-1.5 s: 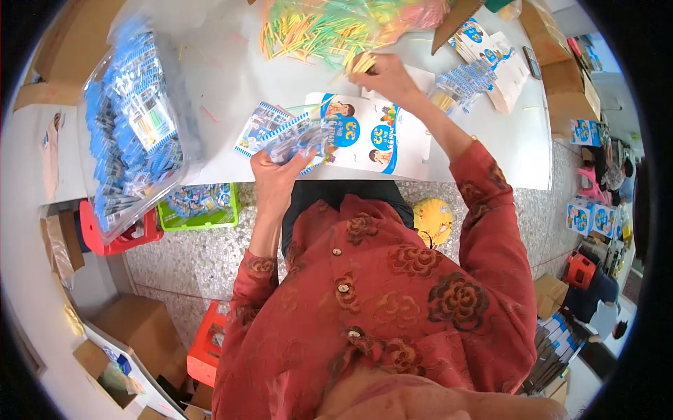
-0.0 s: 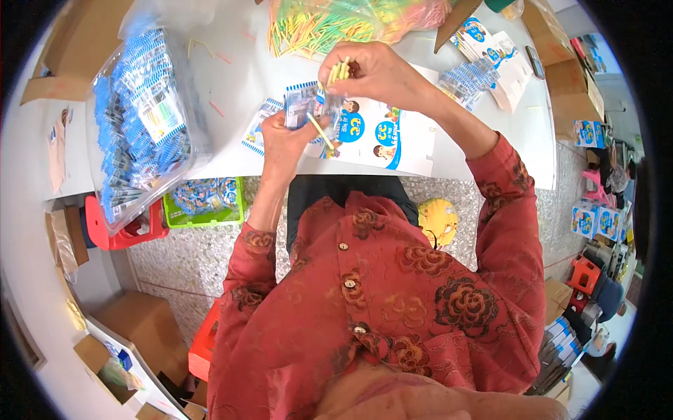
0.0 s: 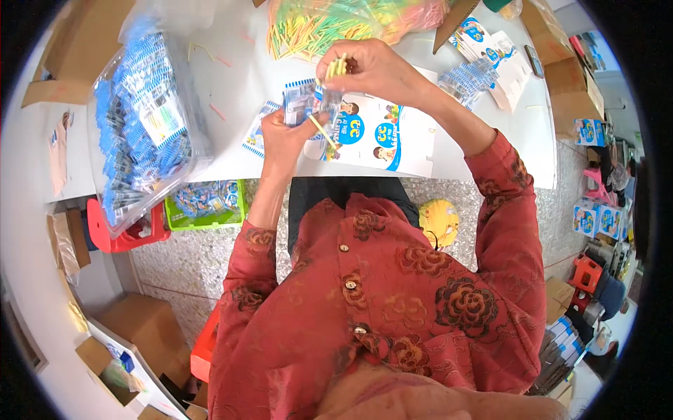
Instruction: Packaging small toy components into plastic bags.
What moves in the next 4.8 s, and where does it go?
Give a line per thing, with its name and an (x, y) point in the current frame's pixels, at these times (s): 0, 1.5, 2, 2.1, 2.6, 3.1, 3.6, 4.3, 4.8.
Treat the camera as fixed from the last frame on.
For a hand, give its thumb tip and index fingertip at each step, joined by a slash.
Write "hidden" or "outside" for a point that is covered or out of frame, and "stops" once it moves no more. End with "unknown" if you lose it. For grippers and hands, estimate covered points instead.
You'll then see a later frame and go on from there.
blue-striped clear pouch: (323, 105) (304, 78) (303, 80) (308, 80) (312, 82) (311, 86) (350, 59) (358, 70) (360, 81)
blue-striped clear pouch: (298, 104) (273, 82) (274, 86) (278, 85) (280, 86) (272, 86) (284, 84) (320, 99) (329, 105)
small bunch of yellow-green toy sticks: hidden hidden (347, 46) (342, 18) (323, 56) hidden hidden hidden hidden
left hand: (322, 117)/(319, 107) (300, 89)/(294, 78) (303, 94)/(298, 81) (305, 94)/(301, 82) (310, 94)/(304, 84) (300, 93)/(297, 83) (293, 87)/(295, 81) (327, 106)/(328, 98) (329, 110)/(329, 104)
right hand: (325, 83)/(322, 79) (349, 71)/(342, 66) (348, 55)/(348, 53) (344, 38)/(342, 35) (322, 64)/(312, 53) (333, 68)/(331, 63) (371, 48)/(369, 43) (379, 56)/(374, 52) (357, 47)/(351, 39)

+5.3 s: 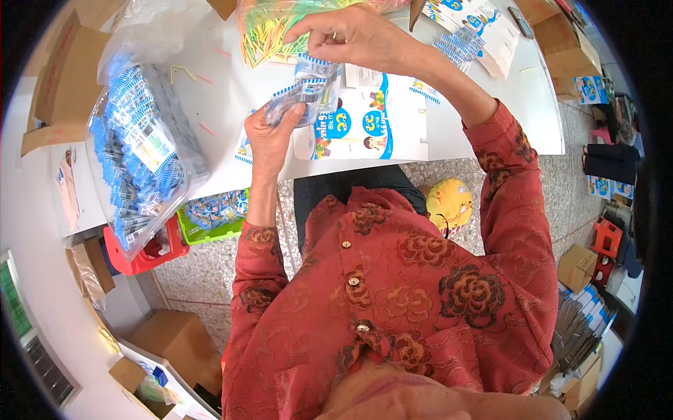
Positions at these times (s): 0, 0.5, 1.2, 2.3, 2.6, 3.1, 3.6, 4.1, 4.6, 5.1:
blue-striped clear pouch: (319, 81) (311, 78) (366, 55) (431, 70) stops
blue-striped clear pouch: (291, 105) (274, 98) (269, 109) (318, 106) (311, 112) (307, 119) (283, 132) (277, 130) stops
left hand: (299, 106)/(299, 98) (283, 101)/(282, 90) (278, 111)/(275, 98) (330, 115)/(323, 104) (321, 119)/(318, 110) (316, 126)/(310, 116) (296, 132)/(284, 125) (287, 133)/(275, 123) stops
right hand: (320, 51)/(294, 37) (313, 65)/(297, 43) (364, 65)/(361, 56) (354, 98)/(352, 81) (331, 104)/(334, 90) (333, 115)/(327, 86) (341, 66)/(332, 55) (309, 38)/(294, 36) (308, 45)/(299, 43) (305, 31)/(303, 26)

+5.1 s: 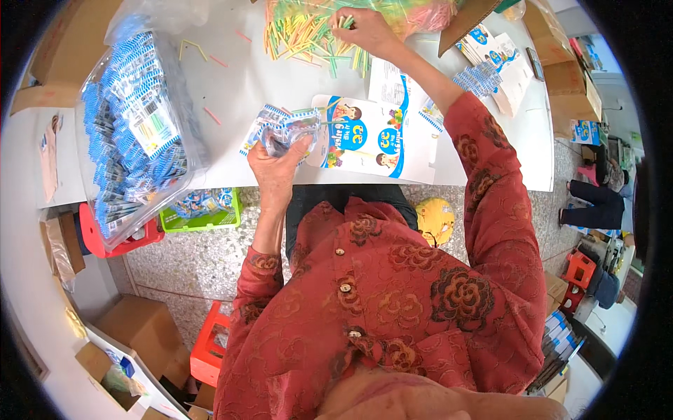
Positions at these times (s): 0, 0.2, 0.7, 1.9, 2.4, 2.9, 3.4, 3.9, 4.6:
blue-striped clear pouch: (293, 132) (298, 131) (299, 132) (316, 122) (312, 120) (287, 122) (287, 123) (291, 125) (295, 126)
bunch of green toy sticks: (344, 23) (349, 50) (350, 59) (344, 83) hidden hidden hidden hidden hidden
left hand: (307, 137)/(296, 127) (309, 136)/(299, 126) (310, 136)/(300, 126) (327, 123)/(319, 114) (322, 126)/(314, 118) (301, 130)/(291, 117) (302, 131)/(292, 119) (304, 132)/(295, 119) (308, 132)/(300, 121)
right hand: (336, 33)/(334, 27) (339, 56)/(338, 51) (339, 69)/(343, 65) (334, 97)/(328, 92) (306, 75)/(293, 76) (314, 48)/(306, 37) (309, 55)/(306, 54) (293, 52)/(288, 51) (334, 53)/(334, 52)

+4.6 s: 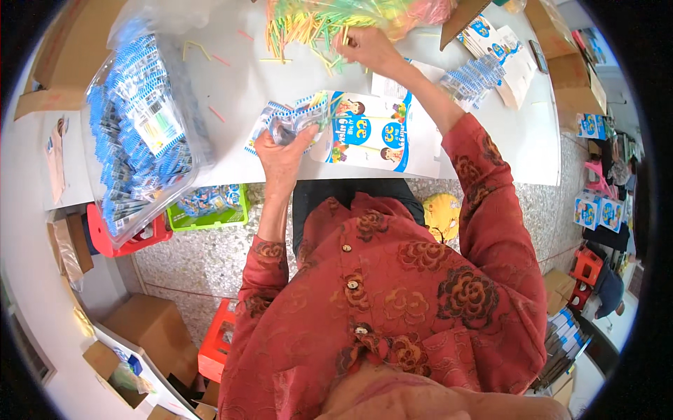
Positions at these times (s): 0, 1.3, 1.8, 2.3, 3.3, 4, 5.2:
blue-striped clear pouch: (299, 121) (328, 118) (335, 114) (430, 83) (446, 101) stops
blue-striped clear pouch: hidden hidden (304, 114) (313, 114) (336, 129) (341, 140) (307, 133)
left hand: (312, 127)/(304, 116) (338, 126)/(333, 116) (340, 124)/(335, 108) (314, 108)/(322, 107) (340, 132)/(336, 127) (348, 144)/(342, 142) (308, 140)/(308, 142)
right hand: (336, 49)/(336, 47) (336, 106)/(310, 90) (363, 100)/(355, 96) (441, 82)/(440, 78) (454, 97)/(464, 88) (364, 142)/(361, 134) (308, 31)/(297, 31)

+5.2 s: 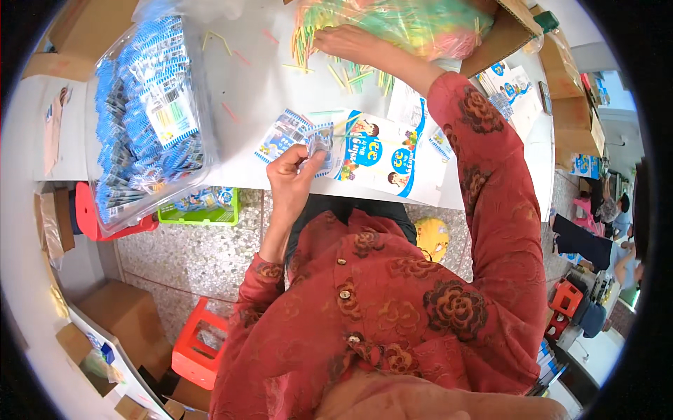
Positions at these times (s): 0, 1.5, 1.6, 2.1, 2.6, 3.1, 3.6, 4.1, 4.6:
blue-striped clear pouch: (320, 148) (318, 145) (325, 146) (334, 153) (337, 153) (342, 154) (339, 149) (347, 148) (352, 148)
bunch of yellow toy sticks: hidden (346, 73) (354, 82) (363, 104) (366, 113) (371, 113) (373, 120) (368, 119) (357, 108)
left hand: (320, 156)/(320, 157) (318, 151)/(316, 151) (322, 152)/(320, 151) (332, 155)/(328, 153) (336, 156)/(332, 151) (342, 160)/(338, 153) (341, 157)/(339, 151) (346, 157)/(346, 144) (345, 145)/(348, 133)
right hand: (332, 44)/(322, 42) (335, 82)/(333, 79) (344, 89)/(339, 85) (354, 114)/(348, 107) (359, 117)/(352, 113) (365, 116)/(357, 111) (363, 128)/(361, 120) (360, 137)/(356, 122) (358, 123)/(340, 93)

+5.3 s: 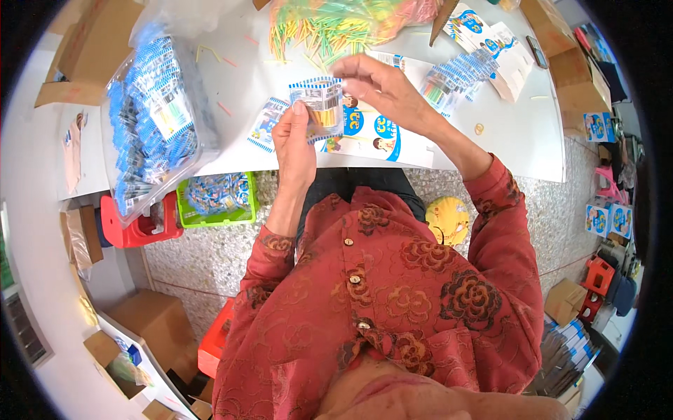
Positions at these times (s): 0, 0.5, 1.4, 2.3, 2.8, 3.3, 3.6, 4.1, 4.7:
blue-striped clear pouch: (318, 108) (366, 117) (432, 95) (430, 98) stops
blue-striped clear pouch: (268, 123) (268, 123) (271, 120) (270, 110) (272, 114) (262, 124) (279, 126) (305, 129) (315, 136)
left hand: (294, 102)/(319, 107) (343, 118)/(345, 112) (269, 123)/(253, 113) (259, 114)/(254, 116) (262, 119)/(260, 119) (248, 131)/(249, 131) (268, 129)/(269, 128) (304, 132)/(302, 132) (311, 136)/(305, 136)
right hand: (344, 92)/(331, 76) (381, 118)/(378, 103) (439, 98)/(454, 79) (398, 79)/(400, 61) (286, 101)/(280, 91) (287, 102)/(283, 94) (286, 101)/(287, 102) (311, 113)/(310, 103) (326, 133)/(325, 123)

